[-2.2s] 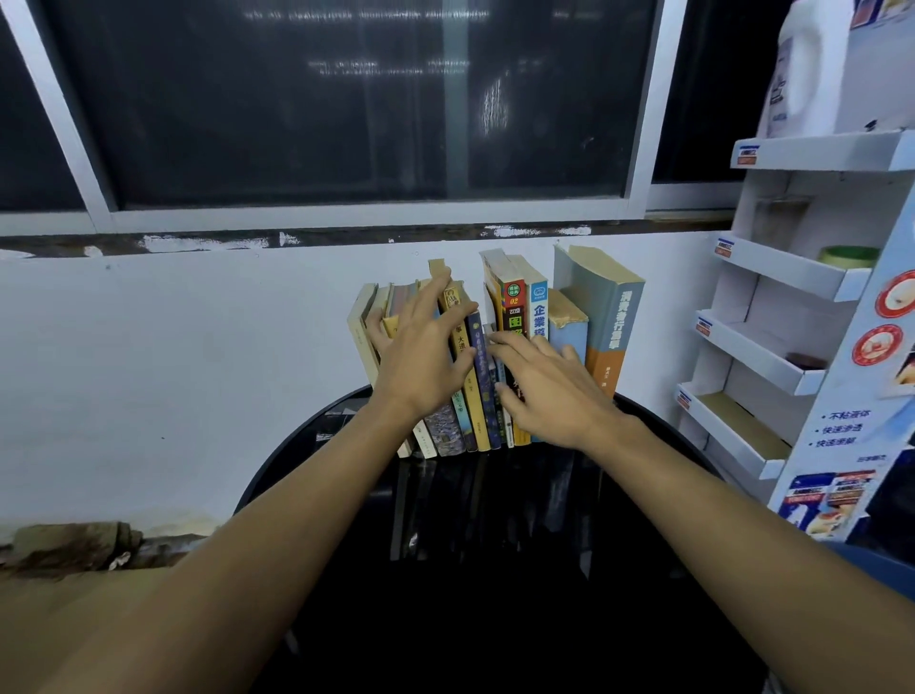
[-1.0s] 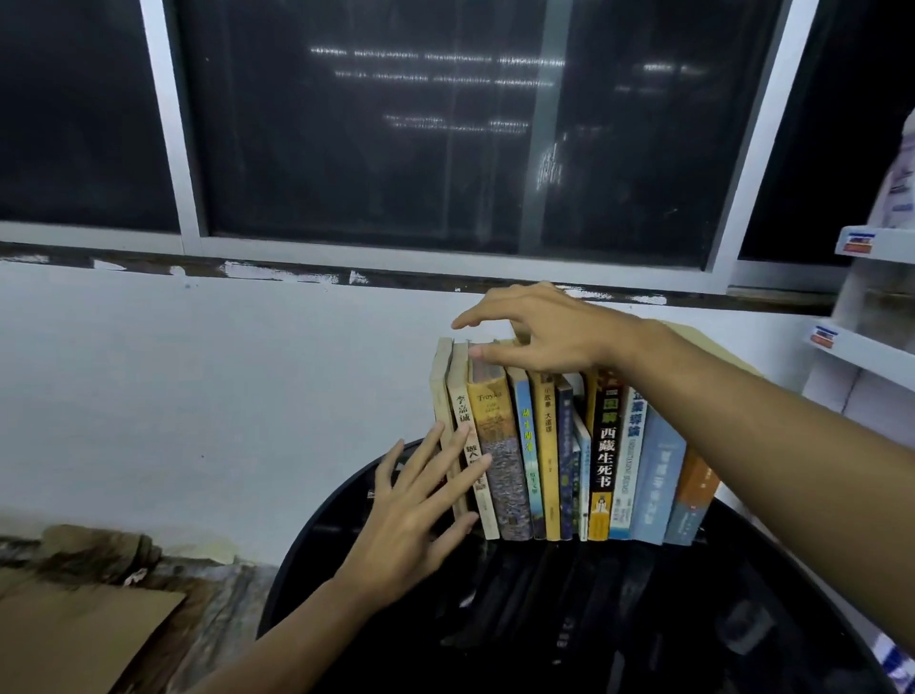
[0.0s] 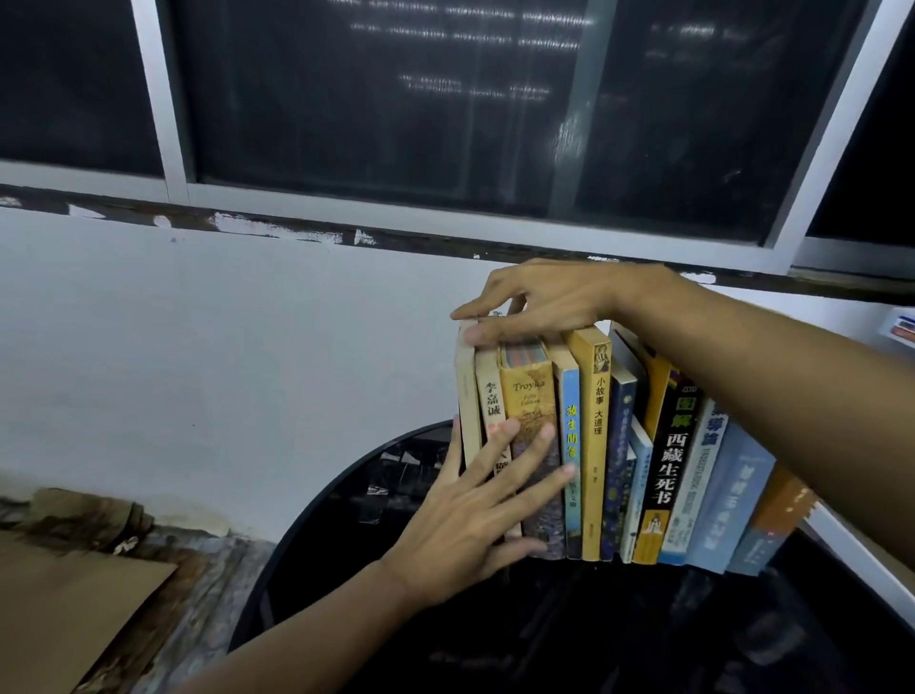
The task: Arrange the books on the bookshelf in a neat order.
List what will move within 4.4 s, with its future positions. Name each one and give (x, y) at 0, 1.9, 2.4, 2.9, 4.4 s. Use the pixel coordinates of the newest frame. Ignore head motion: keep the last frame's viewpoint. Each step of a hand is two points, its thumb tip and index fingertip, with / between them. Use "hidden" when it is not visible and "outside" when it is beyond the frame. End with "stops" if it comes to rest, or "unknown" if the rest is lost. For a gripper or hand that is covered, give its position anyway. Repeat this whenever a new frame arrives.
left hand: (542, 536)/(558, 456) (593, 540)/(599, 444) (604, 542)/(603, 444) (603, 535)/(601, 443) (577, 540)/(595, 457)

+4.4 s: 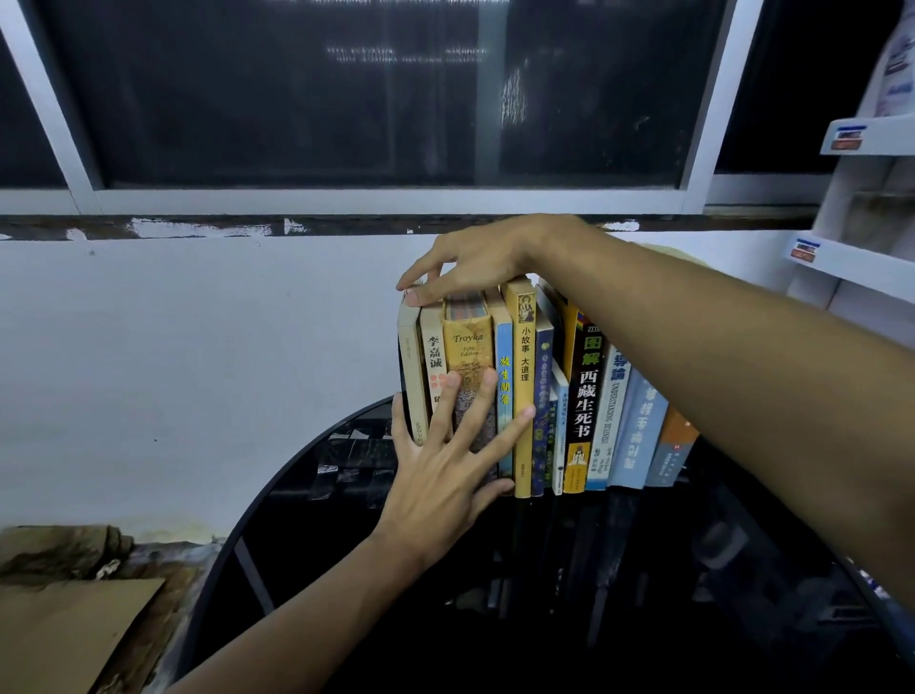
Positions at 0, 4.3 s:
left hand: (511, 478)/(515, 402) (572, 480)/(600, 416)
right hand: (403, 295)/(399, 289) (484, 274)/(477, 288)

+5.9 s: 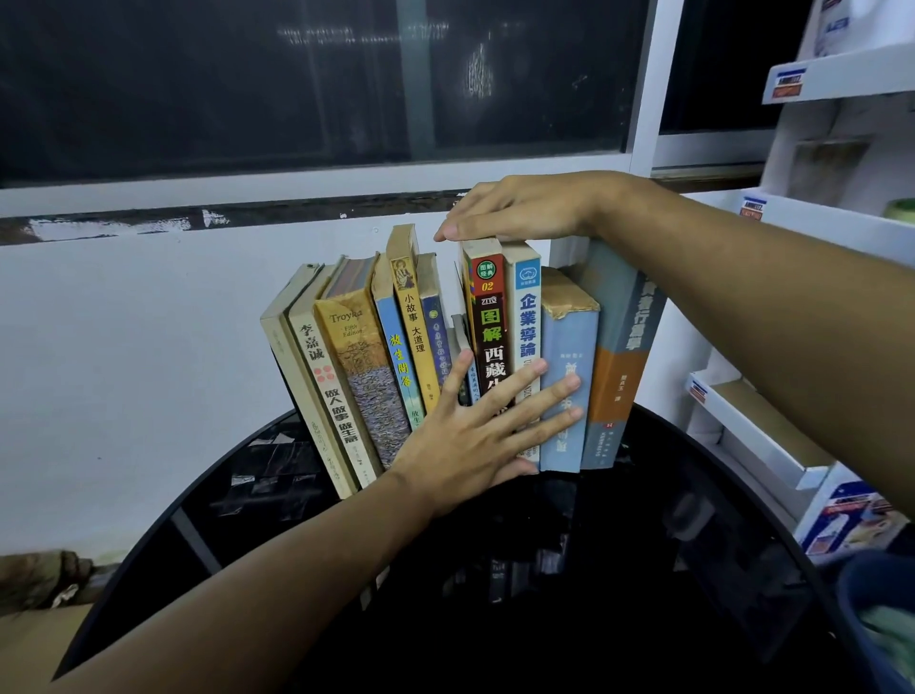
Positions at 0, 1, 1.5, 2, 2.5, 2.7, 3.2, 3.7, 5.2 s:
left hand: (539, 467)/(572, 402) (537, 461)/(569, 399) (538, 461)/(569, 401) (536, 460)/(569, 399) (562, 457)/(599, 399) (592, 459)/(634, 399) (580, 453)/(625, 391) (577, 445)/(622, 386) (576, 446)/(620, 388)
right hand: (448, 236)/(445, 245) (449, 228)/(447, 250) (471, 226)/(444, 249) (468, 226)/(444, 249) (504, 221)/(479, 224) (520, 236)/(491, 233) (515, 239)/(490, 238) (511, 233)/(490, 243) (521, 234)/(486, 243)

